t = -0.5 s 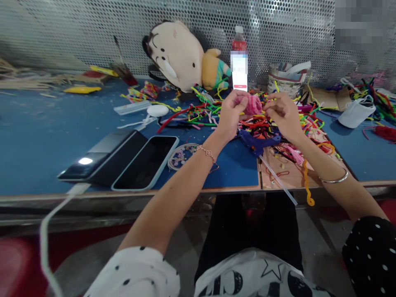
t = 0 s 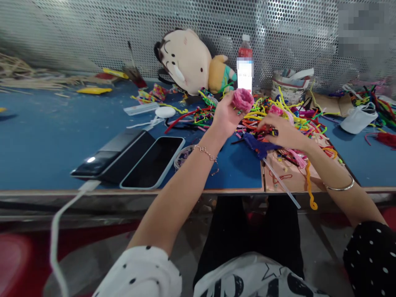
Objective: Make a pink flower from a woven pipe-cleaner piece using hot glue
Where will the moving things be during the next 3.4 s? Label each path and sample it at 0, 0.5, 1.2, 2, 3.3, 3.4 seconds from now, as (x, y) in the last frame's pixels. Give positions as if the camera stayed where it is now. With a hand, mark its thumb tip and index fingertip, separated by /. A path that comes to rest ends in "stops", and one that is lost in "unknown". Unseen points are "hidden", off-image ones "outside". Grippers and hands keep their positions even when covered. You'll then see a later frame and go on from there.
pink woven pipe-cleaner piece: (243, 101) (261, 113) (244, 101) (251, 135) (247, 148) (249, 145)
left hand: (234, 89)/(240, 94) (267, 109)/(262, 109) (239, 93)/(245, 97) (256, 146)/(258, 124) (248, 160)/(246, 133) (249, 158)/(248, 129)
right hand: (268, 136)/(257, 131) (263, 116)/(266, 124) (276, 132)/(261, 126) (251, 146)/(243, 127) (248, 158)/(237, 142) (249, 155)/(238, 137)

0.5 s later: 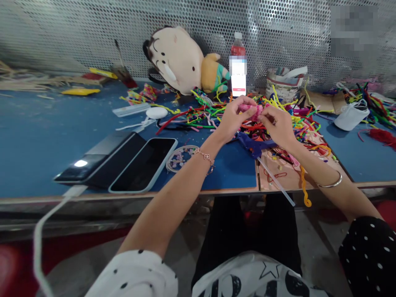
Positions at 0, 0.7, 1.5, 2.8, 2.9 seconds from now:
pink woven pipe-cleaner piece: (254, 111) (236, 100) (243, 135) (241, 147) (242, 145)
left hand: (260, 108)/(255, 108) (232, 91)/(238, 95) (249, 145)/(250, 123) (243, 159)/(239, 133) (243, 157)/(241, 129)
right hand: (257, 115)/(260, 123) (270, 130)/(255, 125) (245, 145)/(236, 126) (242, 158)/(231, 142) (244, 155)/(232, 137)

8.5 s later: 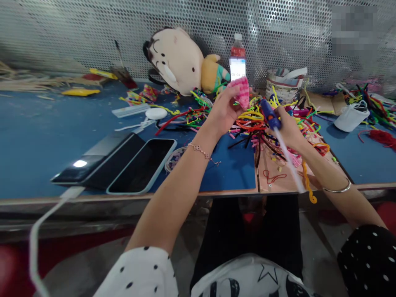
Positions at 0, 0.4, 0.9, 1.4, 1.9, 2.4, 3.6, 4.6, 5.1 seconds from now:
pink woven pipe-cleaner piece: (240, 92) (245, 97) (260, 109) (260, 115) (263, 116) (263, 117) (267, 115) (271, 118) (271, 120)
blue hot glue gun: (270, 116) (254, 140) stops
left hand: (240, 89)/(248, 84) (245, 93)/(253, 86) (258, 121)/(267, 101) (266, 129)/(267, 108) (262, 126)/(268, 111) (262, 124)/(267, 111) (257, 124)/(260, 108) (261, 123)/(264, 115) (262, 124)/(263, 119)
right hand: (266, 129)/(272, 119) (261, 136)/(259, 124) (255, 127)/(261, 104) (259, 129)/(262, 105) (257, 129)/(262, 108) (261, 129)/(263, 108) (263, 126)/(266, 101) (263, 128)/(261, 109) (265, 127)/(260, 112)

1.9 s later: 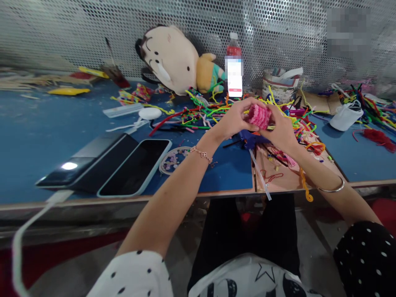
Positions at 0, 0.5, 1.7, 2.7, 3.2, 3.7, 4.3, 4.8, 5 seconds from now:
pink woven pipe-cleaner piece: (260, 116) (260, 116) (264, 115) (267, 118) (267, 120) (267, 117) (267, 111) stops
left hand: (258, 126)/(264, 110) (258, 124)/(264, 111) (253, 123)/(257, 107) (257, 122)/(260, 115) (259, 123)/(259, 119) (258, 122)/(257, 123) (260, 120)/(258, 115) (265, 124)/(264, 103) (264, 122)/(264, 106)
right hand: (254, 129)/(259, 107) (258, 129)/(260, 108) (260, 126)/(262, 101) (260, 128)/(257, 108) (261, 127)/(257, 112) (259, 129)/(259, 105) (265, 120)/(268, 104) (264, 120)/(267, 108) (264, 120)/(266, 111)

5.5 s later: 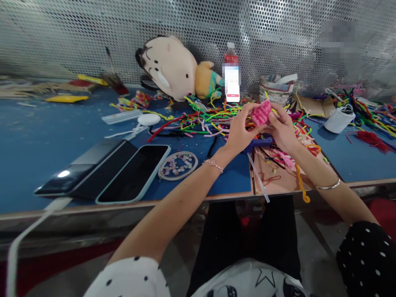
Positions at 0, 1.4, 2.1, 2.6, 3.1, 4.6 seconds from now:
pink woven pipe-cleaner piece: (261, 113) (261, 114) (260, 109) (260, 109) (260, 111) (254, 117)
left hand: (265, 124)/(261, 104) (266, 123)/(265, 104) (265, 120)/(259, 99) (264, 122)/(260, 97) (266, 124)/(264, 101) (248, 106)/(258, 106)
right hand: (267, 113)/(262, 104) (265, 114)/(258, 105) (261, 120)/(262, 97) (263, 121)/(263, 108) (266, 122)/(262, 111) (257, 129)/(257, 115)

